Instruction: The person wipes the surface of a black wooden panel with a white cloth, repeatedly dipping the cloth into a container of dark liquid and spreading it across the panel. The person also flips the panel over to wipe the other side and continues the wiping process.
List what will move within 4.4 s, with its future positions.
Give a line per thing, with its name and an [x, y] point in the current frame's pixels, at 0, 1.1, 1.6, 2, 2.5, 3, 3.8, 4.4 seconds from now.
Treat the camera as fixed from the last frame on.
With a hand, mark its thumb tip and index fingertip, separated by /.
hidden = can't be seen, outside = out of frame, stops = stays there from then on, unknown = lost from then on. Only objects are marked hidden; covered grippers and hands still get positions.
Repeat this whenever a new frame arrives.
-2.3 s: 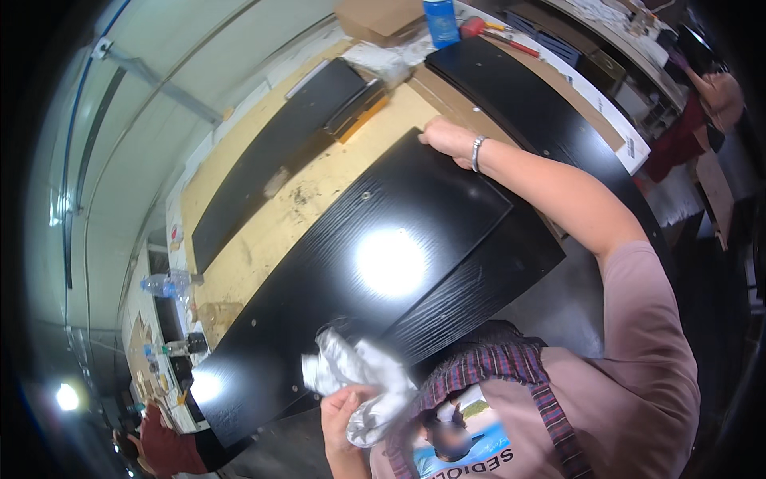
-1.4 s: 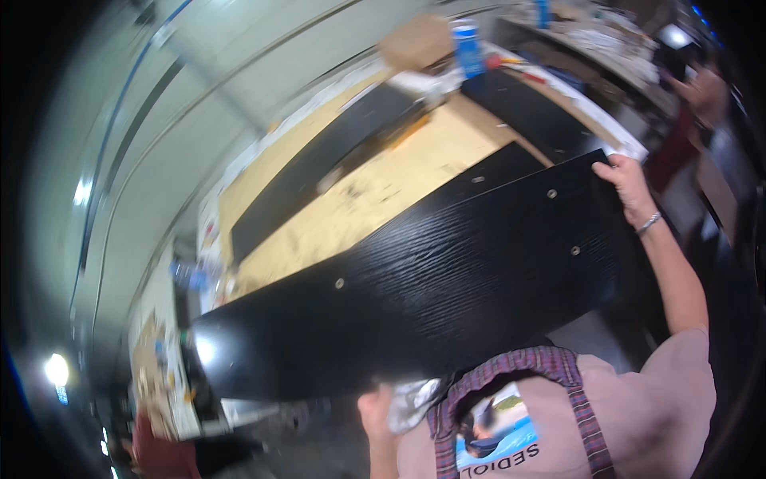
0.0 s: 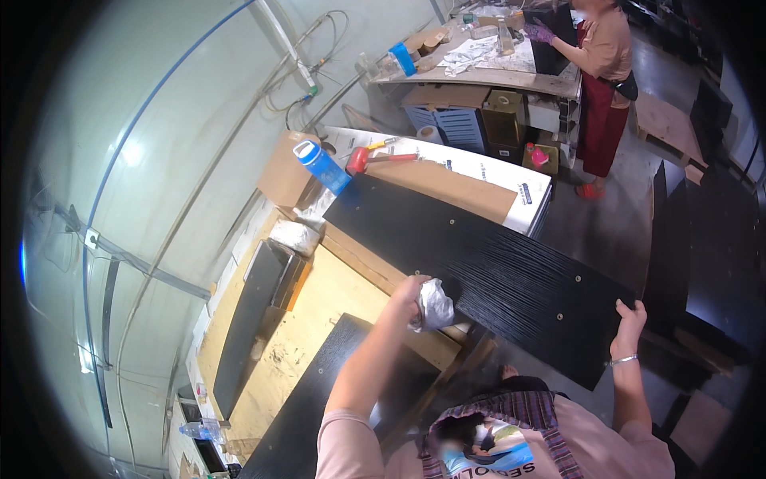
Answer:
long black wooden panel: [479, 273] [492, 272] [453, 274] stops
long black wooden panel: [305, 413] [305, 413] [305, 413] [305, 413] [305, 413] [305, 413] [305, 413] [318, 442]
stained white cloth: [433, 304] [355, 376] [360, 385] [371, 374] [281, 437] [324, 427] [425, 414] [288, 456]
left hand: [428, 274]/[435, 279] [262, 372]/[255, 364] [328, 410]/[306, 380] [393, 403]/[373, 376] [298, 439]/[277, 434] [302, 439]/[299, 427] [444, 437]/[464, 431] [300, 458]/[288, 451]
right hand: [618, 300]/[622, 296] [612, 286]/[616, 277] [676, 275]/[684, 228] outside outside [330, 432]/[293, 405] [425, 302]/[419, 295] [458, 321]/[454, 311]

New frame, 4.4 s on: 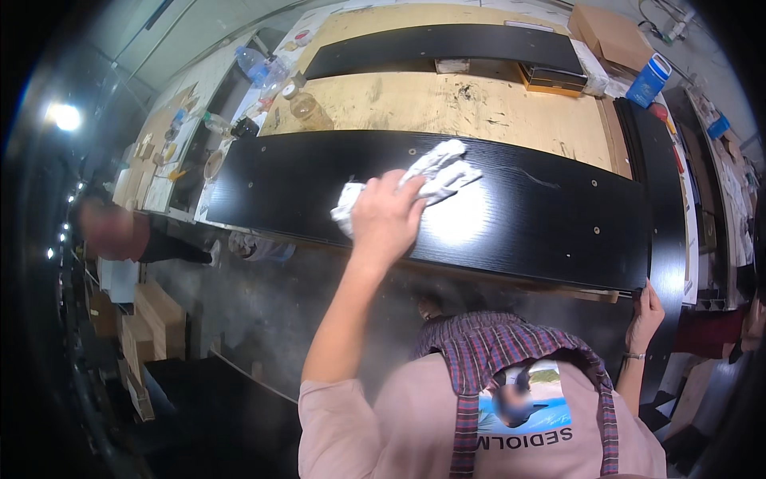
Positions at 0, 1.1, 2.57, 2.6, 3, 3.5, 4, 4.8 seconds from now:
long black wooden panel: [443, 206] [412, 212] [482, 206] stops
stained white cloth: [413, 186] [383, 192] [383, 192] [383, 192] [383, 192] [377, 193] stops
gray sanding block: hidden hidden hidden hidden [430, 201] [622, 273] [639, 295] [637, 164]
left hand: [420, 203]/[421, 181] [298, 174]/[293, 142] [220, 151]/[212, 145] [216, 144]/[207, 135] [372, 237]/[419, 163] [434, 204]/[465, 163] [429, 195]/[455, 163] [434, 196]/[459, 166]
right hand: [644, 285]/[643, 275] [651, 304]/[648, 304] [520, 299]/[518, 298] [515, 297]/[512, 296] [377, 211]/[474, 167] [605, 271]/[639, 269] [637, 292]/[647, 291] [631, 169]/[641, 163]

